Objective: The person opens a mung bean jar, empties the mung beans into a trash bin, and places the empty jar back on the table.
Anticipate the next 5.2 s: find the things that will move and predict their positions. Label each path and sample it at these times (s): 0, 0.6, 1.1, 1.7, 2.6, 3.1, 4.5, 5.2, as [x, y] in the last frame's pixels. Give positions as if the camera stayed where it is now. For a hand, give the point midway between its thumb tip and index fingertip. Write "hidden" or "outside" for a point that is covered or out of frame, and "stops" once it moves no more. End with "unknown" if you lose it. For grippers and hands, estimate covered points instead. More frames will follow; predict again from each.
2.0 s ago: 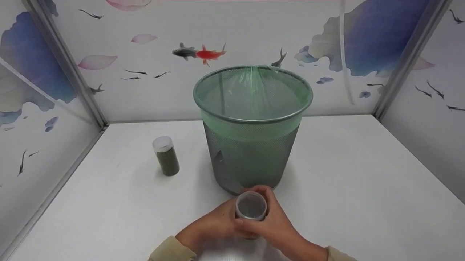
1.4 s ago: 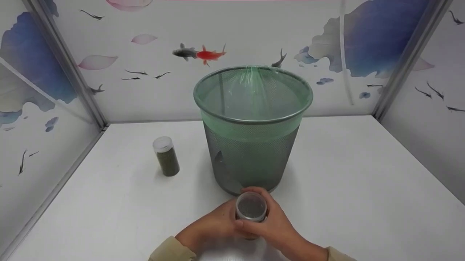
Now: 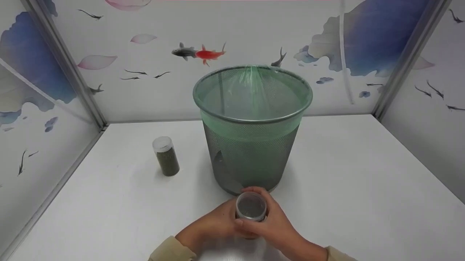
clear plastic jar lid: [251, 206] [251, 206] [251, 205] [251, 206] [252, 203] [258, 194] [298, 190] [299, 188]
right hand: [243, 202] [247, 203] [244, 202] [246, 201] [250, 200] [255, 191] [293, 195] [294, 189]

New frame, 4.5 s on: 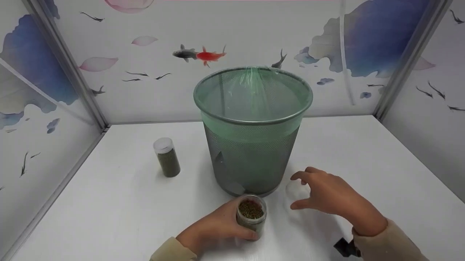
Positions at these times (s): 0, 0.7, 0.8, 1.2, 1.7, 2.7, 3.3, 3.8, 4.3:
wide clear mung bean jar: [251, 218] [251, 218] [251, 218] [251, 218] [250, 218] [251, 218] [251, 218] [248, 213] [237, 189]
left hand: [262, 216] [263, 217] [263, 216] [263, 217] [263, 217] [263, 218] [263, 218] [263, 214] [252, 185]
right hand: [294, 196] [294, 190] [295, 190] [294, 189] [296, 182] [306, 112] [283, 119] [284, 121] [288, 121]

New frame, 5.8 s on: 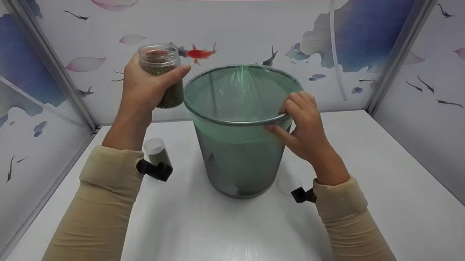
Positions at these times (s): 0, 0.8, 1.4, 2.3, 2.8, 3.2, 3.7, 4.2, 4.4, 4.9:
wide clear mung bean jar: [163, 76] [181, 67] [182, 68] [183, 69] stops
left hand: [180, 64] [197, 69] [203, 69] [204, 71] [204, 72] [203, 72] [207, 71] stops

